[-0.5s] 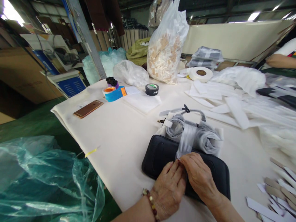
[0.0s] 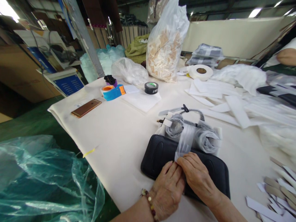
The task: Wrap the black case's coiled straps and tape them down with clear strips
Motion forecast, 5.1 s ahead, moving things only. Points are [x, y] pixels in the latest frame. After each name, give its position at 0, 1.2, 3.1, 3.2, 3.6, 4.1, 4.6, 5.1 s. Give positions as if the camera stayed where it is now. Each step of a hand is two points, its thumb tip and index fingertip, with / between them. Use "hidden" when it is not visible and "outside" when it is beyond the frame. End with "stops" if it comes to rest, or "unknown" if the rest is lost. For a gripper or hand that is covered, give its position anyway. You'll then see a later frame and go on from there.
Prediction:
left hand: [183, 186]/[186, 174] [176, 175]/[180, 161] [176, 175]/[180, 161] [177, 177]/[181, 162] [177, 175]/[181, 164] [179, 174]/[180, 165] [180, 175]/[181, 164] [177, 174]/[181, 162]
right hand: [183, 164]/[176, 163] [215, 209]/[198, 193] unknown

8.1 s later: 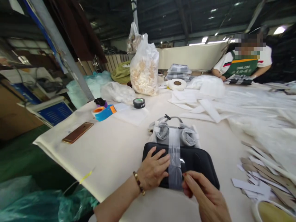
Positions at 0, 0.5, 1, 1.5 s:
right hand: [181, 172]/[179, 176] [173, 165]/[174, 172] [174, 167]/[173, 173] [177, 173]/[173, 168]

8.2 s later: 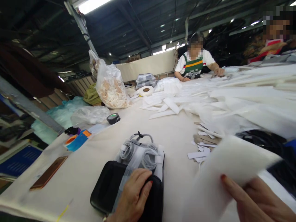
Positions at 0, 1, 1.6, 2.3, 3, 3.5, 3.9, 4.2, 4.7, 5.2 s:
black case with wrapped coiled straps: [133, 176] [122, 175] [115, 176] [120, 175] [120, 174] [118, 179] [114, 176] [113, 173] [109, 187] [104, 191]
long white foam strip: hidden [173, 190] [173, 195] [171, 188] [173, 187] [168, 179] [162, 177] [157, 176] [162, 194] [159, 201]
left hand: [151, 184]/[155, 175] [167, 175]/[169, 170] [160, 170]/[153, 170] [162, 168]/[155, 168] [167, 166]/[161, 167] [164, 162]/[156, 165] [163, 163]/[156, 167] [164, 168]/[157, 170] [164, 168]/[156, 169] [152, 176]/[149, 177]

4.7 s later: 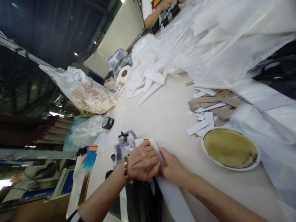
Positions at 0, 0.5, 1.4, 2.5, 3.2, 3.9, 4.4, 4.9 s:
black case with wrapped coiled straps: [134, 182] [133, 187] [133, 181] [135, 181] [137, 178] [139, 176] [138, 178] [139, 179]
left hand: [161, 163]/[154, 166] [154, 173]/[151, 176] [113, 167]/[114, 161] [119, 170]/[122, 163] stops
right hand: [159, 165]/[157, 159] [161, 168]/[156, 159] [161, 169]/[159, 167] [159, 162]/[155, 148] [174, 190]/[172, 186] [187, 196]/[170, 185] [175, 195]/[172, 203] [174, 208]/[170, 213]

